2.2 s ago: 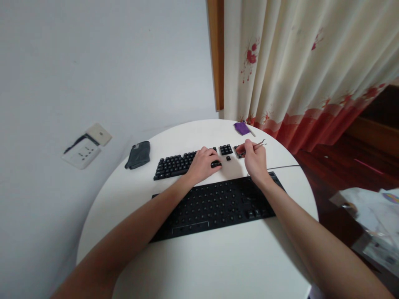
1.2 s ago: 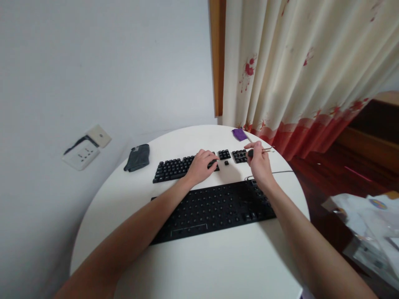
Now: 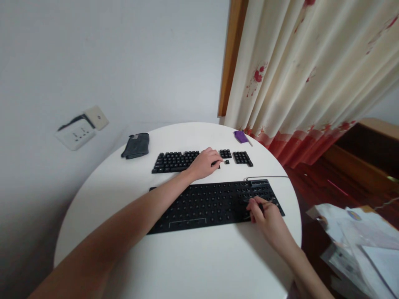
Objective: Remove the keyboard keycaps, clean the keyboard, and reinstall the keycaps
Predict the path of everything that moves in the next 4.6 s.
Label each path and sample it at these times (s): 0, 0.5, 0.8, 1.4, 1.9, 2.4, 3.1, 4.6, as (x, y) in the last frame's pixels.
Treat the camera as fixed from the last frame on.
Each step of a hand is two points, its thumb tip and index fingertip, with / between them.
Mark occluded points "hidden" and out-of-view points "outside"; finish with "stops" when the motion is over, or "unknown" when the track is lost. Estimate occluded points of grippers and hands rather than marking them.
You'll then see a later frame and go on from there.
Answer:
wire keycap puller with black handle: (261, 207) (265, 197) (249, 151) (237, 159) (237, 160) (238, 159) (246, 155) (256, 152)
black keycap: hidden (246, 206) (233, 159) (223, 162) (224, 164) (223, 165) (223, 161) (224, 165)
left hand: (220, 162)/(224, 163) (221, 162)/(225, 164) (218, 156)/(222, 157) (223, 167)/(227, 162) (223, 169)/(225, 164) (224, 169)/(225, 163) (226, 163)/(227, 160) (225, 167)/(227, 162)
right hand: (247, 200)/(247, 213) (254, 186)/(252, 199) (240, 145)/(237, 156) (229, 152)/(225, 161) (227, 156)/(226, 166) (229, 154)/(227, 162) (239, 148)/(235, 156) (251, 143)/(245, 150)

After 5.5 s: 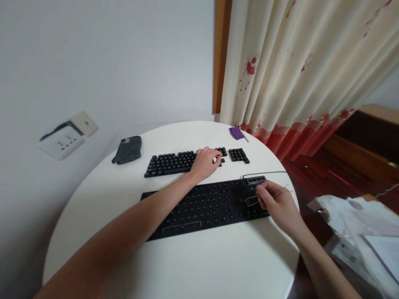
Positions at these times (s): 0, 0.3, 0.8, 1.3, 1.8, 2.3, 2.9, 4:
wire keycap puller with black handle: (269, 194) (266, 207) (270, 201) (243, 150) (238, 162) (243, 159) (255, 154) (257, 153)
black keycap: hidden (247, 214) (252, 213) (228, 155) (225, 162) (227, 164) (226, 157) (223, 163)
left hand: (220, 158)/(223, 158) (220, 157)/(223, 158) (220, 158)/(224, 159) (227, 160)/(232, 156) (232, 167)/(231, 164) (229, 166)/(234, 165) (230, 160)/(231, 157) (225, 166)/(225, 157)
right hand: (257, 185)/(261, 198) (254, 201)/(261, 215) (255, 193)/(259, 207) (233, 146)/(235, 156) (229, 158)/(231, 166) (233, 152)/(231, 161) (249, 145)/(244, 154) (253, 144)/(246, 152)

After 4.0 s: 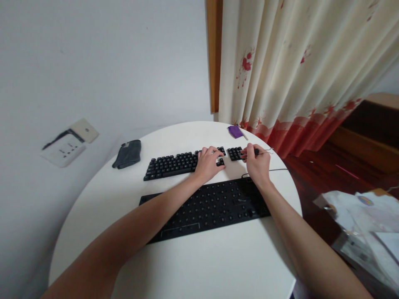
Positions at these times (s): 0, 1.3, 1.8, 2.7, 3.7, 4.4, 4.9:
wire keycap puller with black handle: (254, 152) (253, 153) (265, 168) (269, 206) (241, 156) (245, 155) (270, 148)
left hand: (224, 166)/(223, 157) (219, 167)/(217, 165) (220, 158)/(220, 160) (220, 158)/(221, 161) (228, 162)/(231, 158) (228, 161)/(229, 157) (226, 159)/(227, 154)
right hand: (249, 143)/(243, 151) (247, 144)/(242, 152) (252, 160)/(255, 173) (254, 197)/(260, 213) (230, 152)/(232, 161) (236, 150)/(237, 160) (263, 137)/(259, 146)

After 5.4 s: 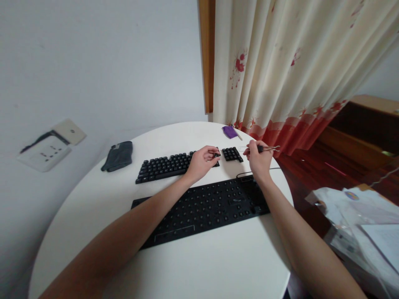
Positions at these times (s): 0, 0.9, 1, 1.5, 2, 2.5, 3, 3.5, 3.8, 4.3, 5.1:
wire keycap puller with black handle: (259, 149) (257, 148) (257, 149) (257, 149) (257, 149) (256, 149) (269, 149) (290, 196) (281, 199) (265, 205) (284, 197)
black keycap: (216, 155) (218, 162) stops
left hand: (220, 159)/(219, 154) (222, 164)/(225, 163) (222, 164)/(225, 164) (222, 165)/(225, 157) (218, 166)/(222, 155) (218, 166)/(221, 154) (208, 147)/(214, 146) (212, 148)/(217, 147) (213, 149)/(218, 148) (214, 150)/(219, 150) (214, 152)/(220, 153)
right hand: (251, 140)/(248, 148) (250, 140)/(246, 148) (250, 141)/(246, 148) (250, 141)/(246, 148) (250, 141)/(245, 149) (249, 142)/(245, 149) (260, 143)/(255, 147) (275, 187)/(274, 201) (267, 190)/(268, 203) (255, 197)/(256, 206) (270, 186)/(268, 198)

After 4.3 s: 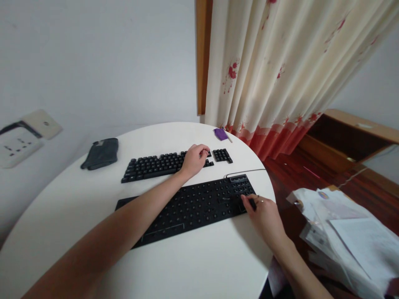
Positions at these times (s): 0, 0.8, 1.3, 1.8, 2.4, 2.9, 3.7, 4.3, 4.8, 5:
wire keycap puller with black handle: (252, 203) (268, 195) (233, 151) (232, 158) (229, 161) (234, 159) (254, 154) stops
wide black keycap: hidden (249, 203) (218, 155) (219, 162) (218, 162) (222, 163) (218, 157) (220, 163) stops
left hand: (205, 151)/(210, 151) (206, 153)/(212, 154) (216, 154)/(221, 153) (220, 161)/(224, 160) (222, 164)/(224, 162) (221, 162)/(224, 161) (221, 159)/(222, 158) (222, 165)/(221, 164) stops
right hand: (243, 196)/(243, 204) (256, 185)/(255, 196) (225, 144)/(223, 155) (223, 153)/(220, 162) (221, 156)/(217, 162) (227, 153)/(223, 161) (250, 147)/(243, 152) stops

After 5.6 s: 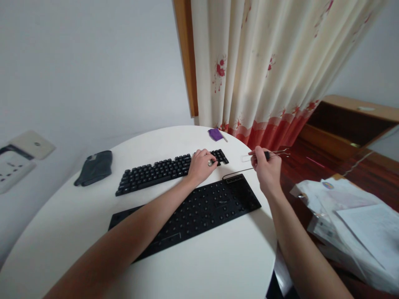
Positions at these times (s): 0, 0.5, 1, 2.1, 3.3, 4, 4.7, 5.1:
wire keycap puller with black handle: (266, 155) (268, 194) (267, 196) (234, 159) (253, 154) stops
black keycap: hidden hidden (253, 204) (221, 162) (220, 162) (224, 166) stops
left hand: (216, 162)/(216, 162) (215, 160)/(216, 162) (214, 160)/(216, 163) (224, 167)/(225, 158) (221, 164)/(224, 162) (226, 168)/(228, 168) (224, 165)/(224, 160) (224, 164)/(223, 154)
right hand: (256, 149)/(249, 157) (257, 189)/(256, 199) (256, 190)/(255, 202) (225, 153)/(223, 162) (248, 147)/(241, 154) stops

